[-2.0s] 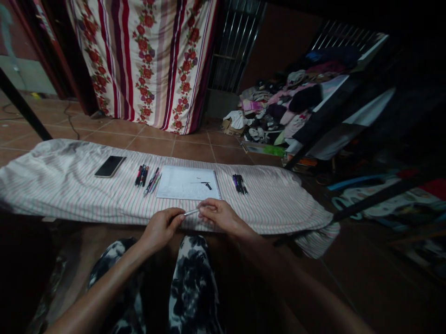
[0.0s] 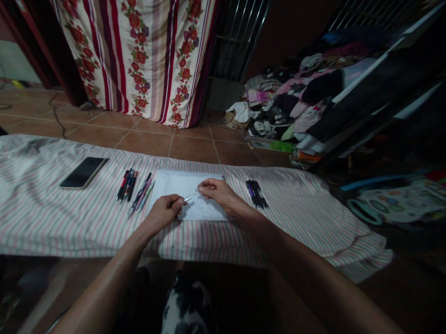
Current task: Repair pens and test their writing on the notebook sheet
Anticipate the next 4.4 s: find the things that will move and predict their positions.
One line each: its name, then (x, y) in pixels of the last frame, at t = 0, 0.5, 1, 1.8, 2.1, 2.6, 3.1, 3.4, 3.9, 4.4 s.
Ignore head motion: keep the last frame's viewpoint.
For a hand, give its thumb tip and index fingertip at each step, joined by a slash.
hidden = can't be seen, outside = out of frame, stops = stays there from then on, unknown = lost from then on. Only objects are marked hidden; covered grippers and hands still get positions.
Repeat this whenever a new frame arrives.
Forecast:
short clear pen tube: (197, 194) (191, 188) (186, 188) stops
left hand: (185, 200)/(185, 209) (183, 201)/(184, 200) (182, 202)/(186, 197) (178, 200)/(182, 196) (195, 211)/(203, 205) (218, 229)/(223, 230) (208, 218)/(216, 217) (195, 197)/(196, 194) (206, 204)/(207, 202) (198, 207)/(202, 205)
right hand: (199, 189)/(199, 189) (194, 189)/(189, 185) (187, 190)/(184, 188) (216, 190)/(211, 190) (214, 193)/(211, 193) (202, 192)/(201, 194) (203, 187)/(201, 190) (211, 181)/(208, 180) (221, 190)/(218, 189) (216, 187)/(211, 190)

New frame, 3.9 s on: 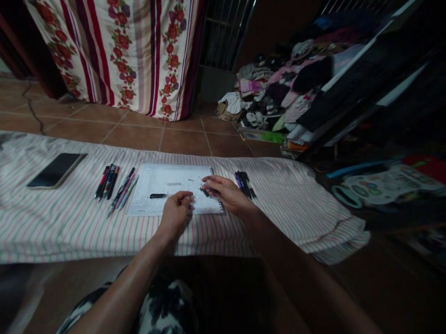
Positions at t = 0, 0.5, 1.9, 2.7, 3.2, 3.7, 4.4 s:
short clear pen tube: (174, 184) (174, 184) (174, 184) (174, 184) (171, 181) (181, 178) (187, 187)
left hand: (191, 197)/(193, 195) (183, 201)/(188, 198) (178, 201)/(182, 198) (152, 197)/(158, 191) (157, 197)/(163, 194) (156, 193)/(161, 188) (163, 194)/(169, 190)
right hand: (206, 182)/(203, 181) (200, 180)/(197, 182) (193, 188)/(194, 184) (180, 184)/(178, 182) (177, 182)/(176, 181) (184, 178)/(180, 175) (195, 180)/(189, 183)

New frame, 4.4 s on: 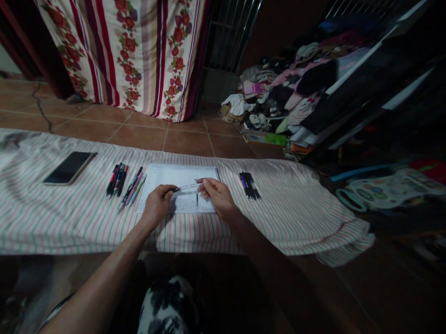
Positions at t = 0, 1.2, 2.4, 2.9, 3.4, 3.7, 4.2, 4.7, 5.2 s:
clear pen barrel with black grip: (178, 191) (179, 191) (180, 192) (182, 195) (186, 223) (179, 280) outside hidden hidden
short clear pen tube: (195, 186) (194, 189) (195, 191) (196, 194) (209, 226) (216, 286) hidden hidden hidden
left hand: (171, 193)/(177, 189) (172, 194)/(178, 191) (173, 195)/(179, 191) (175, 199)/(183, 191) (174, 227)/(186, 220) (163, 293)/(183, 271) outside unknown
right hand: (202, 180)/(196, 183) (202, 184)/(196, 186) (203, 191)/(200, 189) (203, 196)/(200, 194) (220, 227)/(214, 225) (232, 279)/(232, 292) unknown

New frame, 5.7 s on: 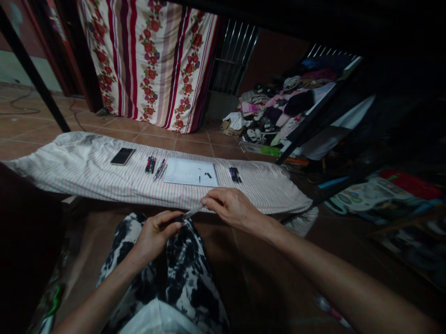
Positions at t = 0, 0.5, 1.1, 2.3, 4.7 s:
clear pen barrel with black grip: (186, 216) (182, 219) (184, 222) (200, 201) (190, 174)
short clear pen tube: (197, 209) (191, 211) (194, 217) (206, 196) (193, 167)
thin ink refill: (199, 177) (199, 177) (199, 177) (199, 177) (206, 165)
left hand: (182, 223)/(185, 216) (179, 227)/(181, 219) (180, 229)/(184, 222) (198, 207)/(202, 203) (191, 180)/(193, 179)
right hand: (202, 202)/(203, 205) (199, 207)/(193, 206) (202, 212)/(199, 214) (210, 188)/(209, 193) (208, 164)/(206, 164)

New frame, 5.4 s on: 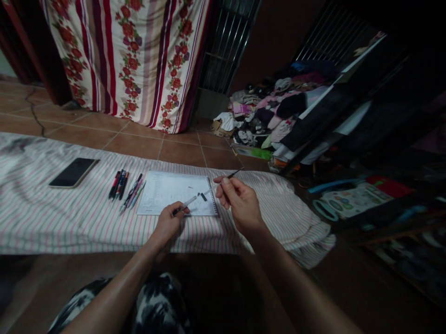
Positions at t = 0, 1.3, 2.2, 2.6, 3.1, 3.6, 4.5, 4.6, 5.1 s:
clear pen barrel with black grip: (183, 206) (185, 207) (184, 207) (182, 206) (170, 197) (169, 197) (170, 196) (170, 196) (179, 203)
short clear pen tube: (192, 199) (193, 200) (191, 200) (190, 200) (176, 188) (175, 188) (175, 188) (175, 188) (184, 193)
thin ink refill: (231, 175) (216, 178) (202, 189) (193, 195) hidden hidden hidden hidden hidden
small pen spring: (190, 187) (190, 187) (190, 187) (190, 187) (190, 187) (190, 187) (190, 179) (191, 176) (203, 179)
left hand: (184, 212)/(188, 214) (189, 212)/(190, 217) (189, 214)/(191, 214) (188, 214)/(191, 215) (176, 206)/(177, 205) (175, 198)/(177, 200) (176, 198)/(178, 202) (176, 198)/(178, 201) (187, 207)/(189, 213)
right hand: (223, 178)/(214, 183) (208, 182)/(202, 187) (196, 194)/(190, 201) (191, 196)/(189, 191) (204, 192)/(202, 189) (195, 186)/(191, 185) (191, 181)/(188, 180) (191, 178)/(190, 177) (205, 181)/(205, 178)

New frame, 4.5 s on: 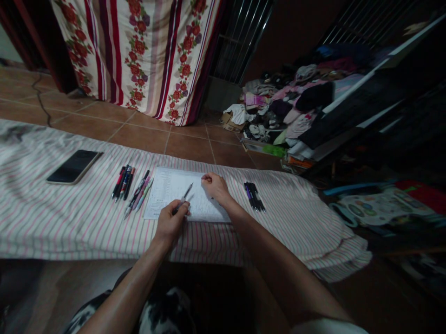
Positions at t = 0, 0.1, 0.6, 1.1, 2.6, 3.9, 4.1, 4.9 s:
clear pen barrel with black grip: (182, 200) (182, 201) (196, 214) (214, 313) hidden hidden hidden hidden
short clear pen tube: (188, 191) (188, 191) (202, 201) (226, 280) hidden hidden hidden hidden
small pen spring: (203, 179) (205, 176) (244, 195) hidden hidden hidden hidden hidden
left hand: (189, 204)/(191, 208) (190, 204)/(191, 208) (207, 221)/(207, 226) outside/(226, 316) unknown
right hand: (204, 182)/(201, 180) (204, 179)/(203, 177) (232, 189)/(230, 185) (319, 290)/(292, 248) unknown

